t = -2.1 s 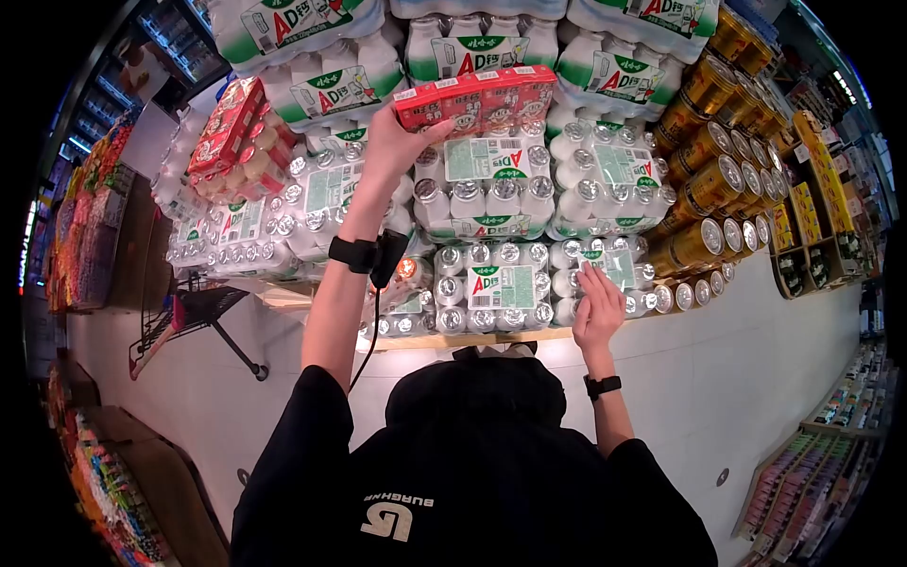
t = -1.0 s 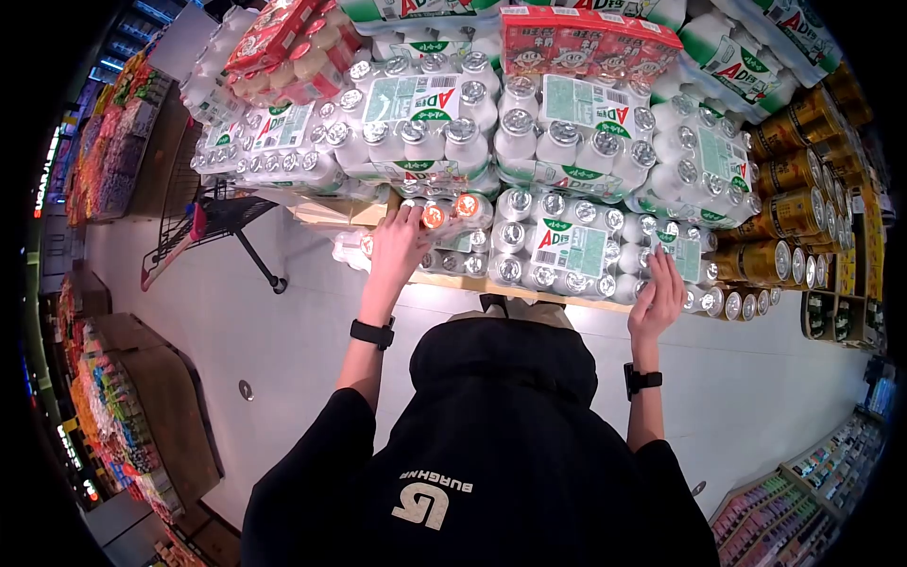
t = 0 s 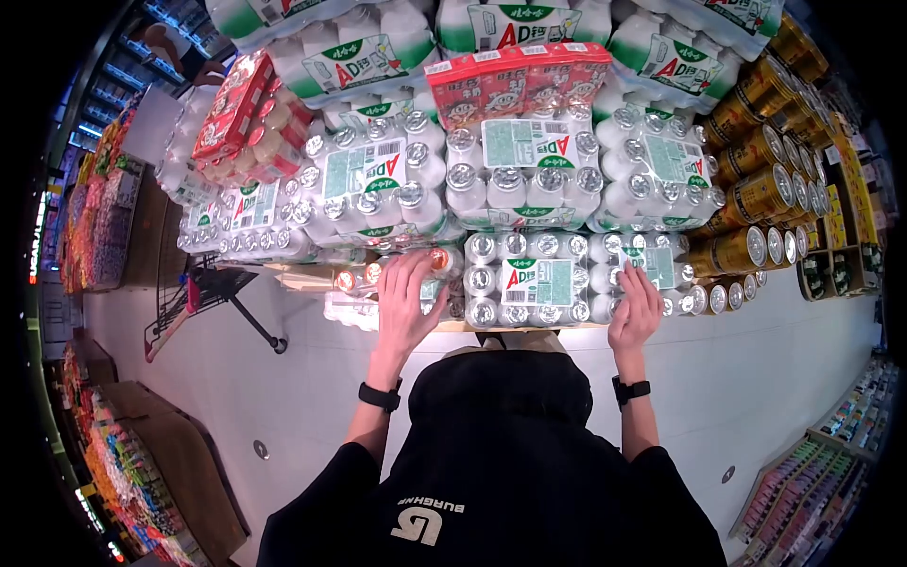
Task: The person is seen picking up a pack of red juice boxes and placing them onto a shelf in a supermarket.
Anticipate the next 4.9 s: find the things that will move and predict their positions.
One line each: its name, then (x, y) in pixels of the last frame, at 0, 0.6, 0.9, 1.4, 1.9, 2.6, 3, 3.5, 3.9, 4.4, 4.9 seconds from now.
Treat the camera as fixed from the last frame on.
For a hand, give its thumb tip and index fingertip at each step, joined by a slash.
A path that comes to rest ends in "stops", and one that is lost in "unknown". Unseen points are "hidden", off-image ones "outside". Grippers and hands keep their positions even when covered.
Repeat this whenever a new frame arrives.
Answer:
red four-pack of drink cartons: (519, 84) (515, 81) (514, 81) (529, 93) (524, 95) (509, 164) (553, 280) (573, 267) stops
left hand: (441, 289)/(431, 256) (491, 116)/(436, 71) (484, 104)/(446, 78) (496, 133)/(475, 109) (519, 147)/(499, 129) (420, 170)/(445, 151) (501, 268)/(511, 261) (527, 244)/(532, 246) (533, 250)/(533, 244) stops
right hand: (627, 297)/(623, 272) (630, 300)/(628, 276) (631, 302)/(630, 280) (631, 301)/(630, 280) (632, 301)/(630, 280) (632, 296)/(630, 278) (639, 282)/(612, 258) (634, 259)/(623, 248) stops

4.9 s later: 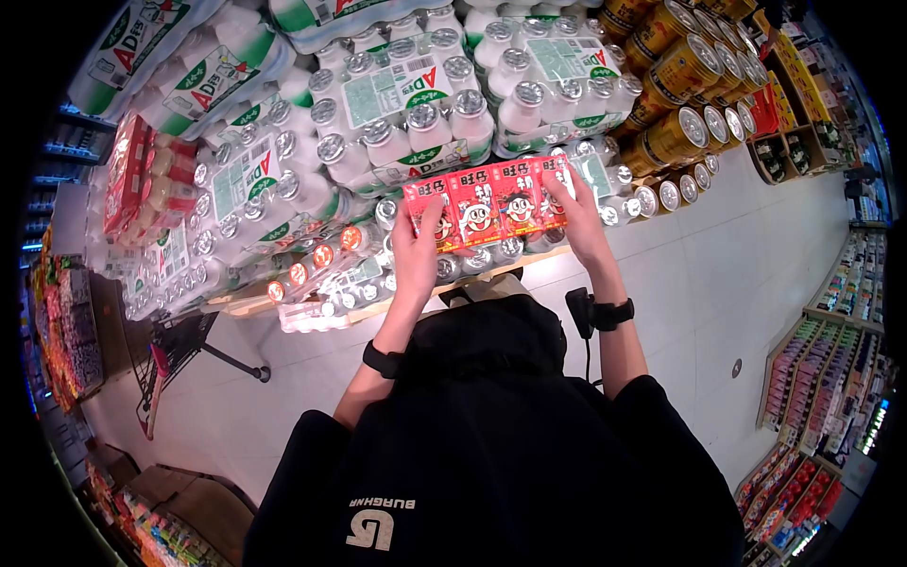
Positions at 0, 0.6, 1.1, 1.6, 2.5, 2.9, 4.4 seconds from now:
left hand: (433, 199)/(435, 193) (433, 197)/(434, 191) (431, 199)/(434, 192) (469, 216)/(442, 195) (471, 223)/(436, 193) (455, 230)/(431, 201) (453, 235)/(426, 213)
right hand: (550, 172)/(540, 167) (550, 172)/(541, 170) (550, 172)/(542, 168) (551, 173)/(543, 166) (529, 200)/(540, 169) (518, 225)/(526, 187) (528, 232)/(534, 210)

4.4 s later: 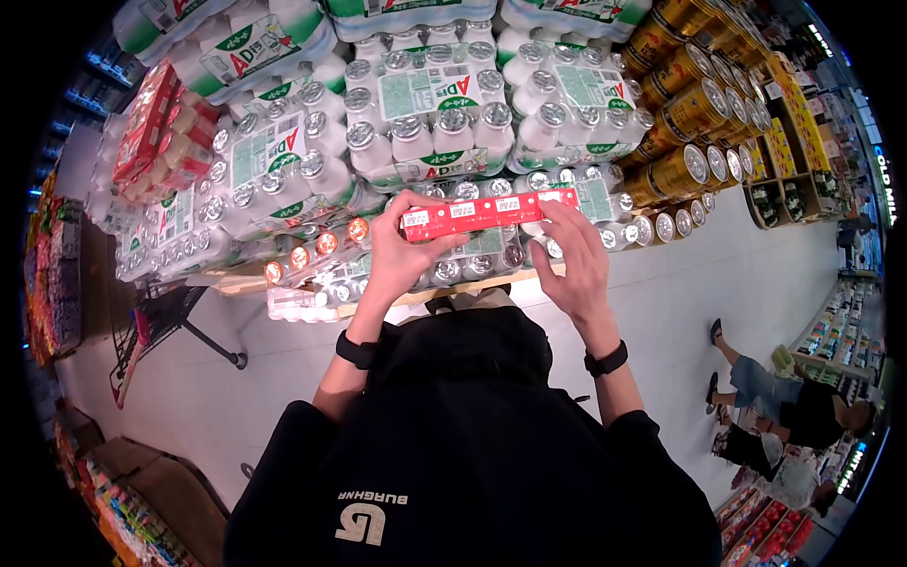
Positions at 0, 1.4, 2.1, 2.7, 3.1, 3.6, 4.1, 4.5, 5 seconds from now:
red four-pack of drink cartons: (489, 215) (501, 242) (483, 264) (426, 242) (413, 243) (403, 236) (421, 227) (437, 231) (485, 236)
left hand: (463, 237)/(441, 212) (466, 271)/(472, 249) (438, 258)/(453, 247) (371, 268)/(388, 245) (352, 252)/(375, 236) (333, 251)/(364, 231) (336, 227)/(385, 213) (354, 217)/(420, 226) (435, 290)/(441, 240)
right hand: (535, 243)/(545, 222) (548, 253)/(522, 244) (471, 234)/(471, 207) (471, 208)/(477, 174) (451, 215)/(453, 166) (428, 277)/(411, 233) (476, 240)/(474, 172) (488, 213)/(486, 190) (541, 255)/(566, 164)

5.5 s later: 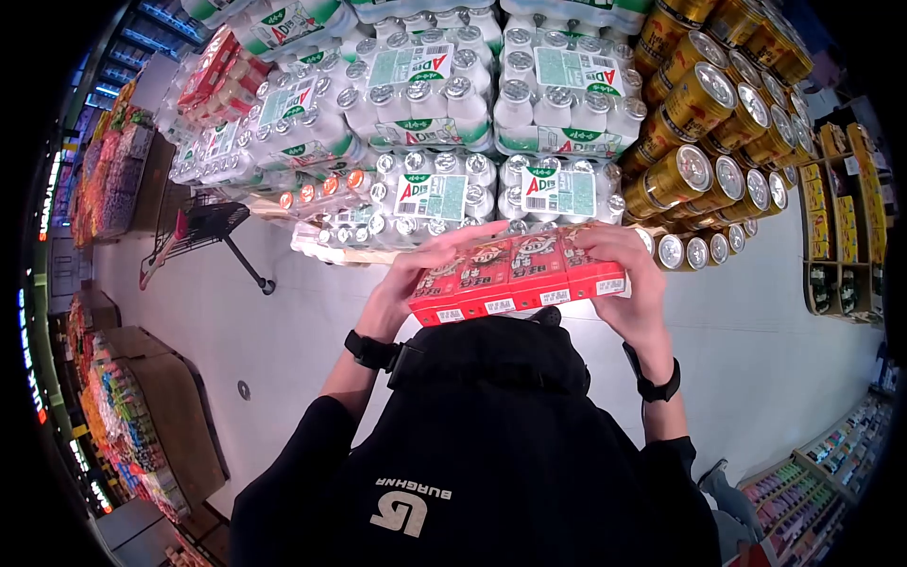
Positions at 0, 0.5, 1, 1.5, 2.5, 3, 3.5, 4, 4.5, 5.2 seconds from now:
red four-pack of drink cartons: (519, 275) (545, 299) (579, 264) (590, 235) (713, 297) (777, 347) (800, 298) (819, 226) (805, 159) (788, 100)
left hand: (451, 250)/(502, 230) (561, 337)/(550, 278) (551, 265)/(545, 231) (545, 238)/(543, 212) (686, 305)/(695, 273) (788, 354)/(771, 345) (814, 293)/(796, 293) (826, 222)/(814, 224) (815, 157)/(803, 161) (793, 98)/(783, 108)
right hand: (579, 277)/(592, 251) (583, 284)/(580, 247) (629, 294)/(633, 267) (651, 236)/(637, 224) (730, 321)/(736, 288) (792, 343)/(780, 341) (809, 302)/(797, 301) (826, 226)/(817, 228) (807, 154)/(799, 159) (790, 92)/(786, 100)

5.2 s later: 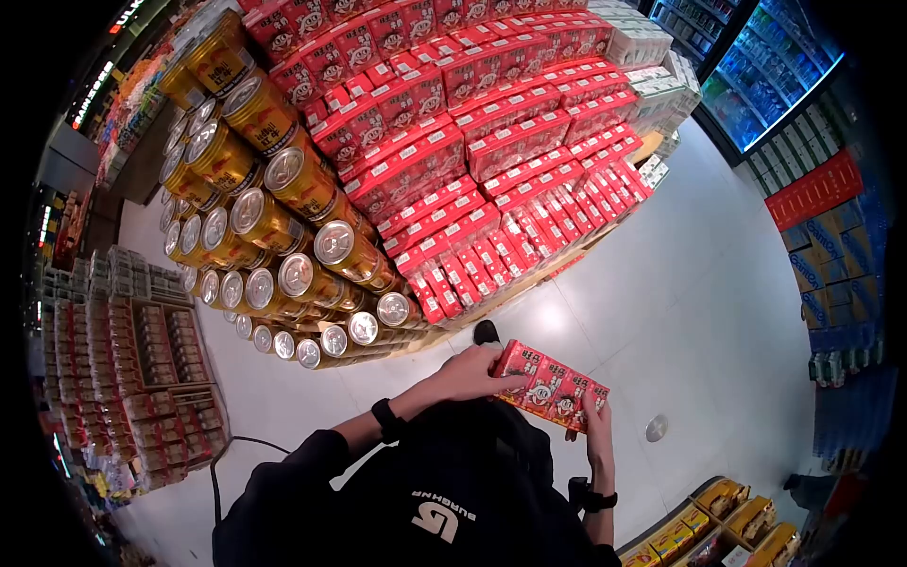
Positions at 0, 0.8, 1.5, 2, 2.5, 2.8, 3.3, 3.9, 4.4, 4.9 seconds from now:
red four-pack of drink cartons: (550, 387) (517, 269) (506, 143) (543, 127) (579, 139) (582, 137) (588, 137) (588, 155) (582, 158) (599, 170)
left hand: (527, 382)/(501, 375) (485, 275)/(477, 280) (497, 184)/(467, 174) (516, 154)/(500, 123) (559, 163)/(543, 131) (582, 170)/(553, 156) (581, 159)/(557, 149) (517, 149)/(540, 151) (502, 160)/(530, 154) (591, 194)/(587, 174)
right hand: (590, 390)/(578, 394) (549, 247)/(548, 256) (551, 137)/(535, 113) (575, 120)/(563, 94) (607, 138)/(594, 107) (617, 139)/(603, 109) (620, 134)/(604, 112) (624, 119)/(598, 126) (619, 134)/(594, 124) (617, 156)/(593, 113)

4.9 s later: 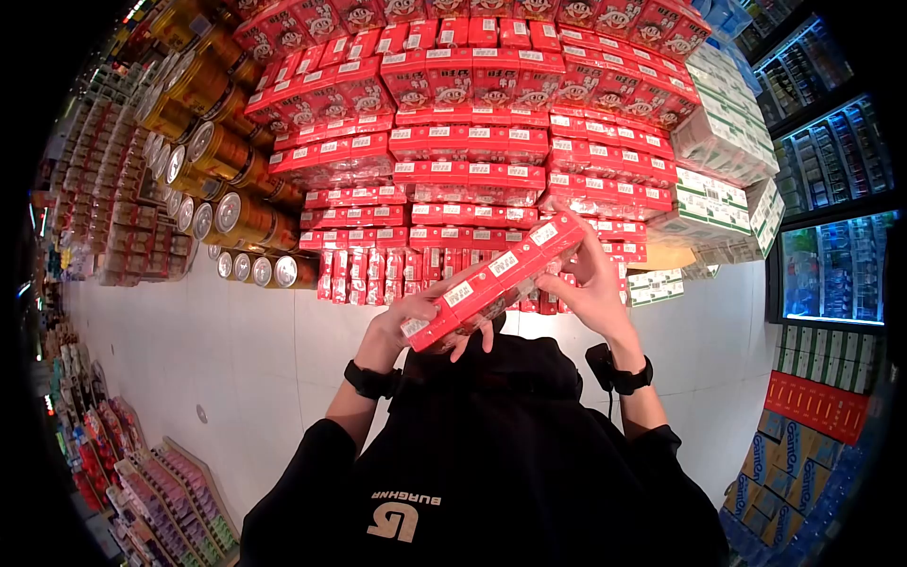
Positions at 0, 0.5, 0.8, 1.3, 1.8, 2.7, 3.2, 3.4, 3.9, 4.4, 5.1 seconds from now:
red four-pack of drink cartons: (493, 283) (501, 267) (474, 267) (462, 257) (467, 257) (465, 343) (462, 334) (432, 311) (353, 273) (314, 227) (315, 196)
left hand: (428, 316)/(498, 271) (507, 314)/(478, 230) (465, 265)/(463, 237) (454, 281)/(450, 253) (457, 275)/(453, 247) (471, 294)/(481, 314) (416, 297)/(452, 311) (378, 287)/(413, 290) (292, 267)/(328, 255) (257, 252)/(294, 235) (299, 231)/(288, 211)
right hand: (535, 280)/(556, 205) (514, 259)/(518, 227) (486, 292)/(511, 222) (505, 292)/(512, 245) (503, 301)/(511, 253) (500, 334)/(477, 323) (493, 344)/(476, 317) (462, 316)/(443, 295) (384, 279)/(360, 254) (342, 232)/(315, 213) (334, 206)/(324, 178)

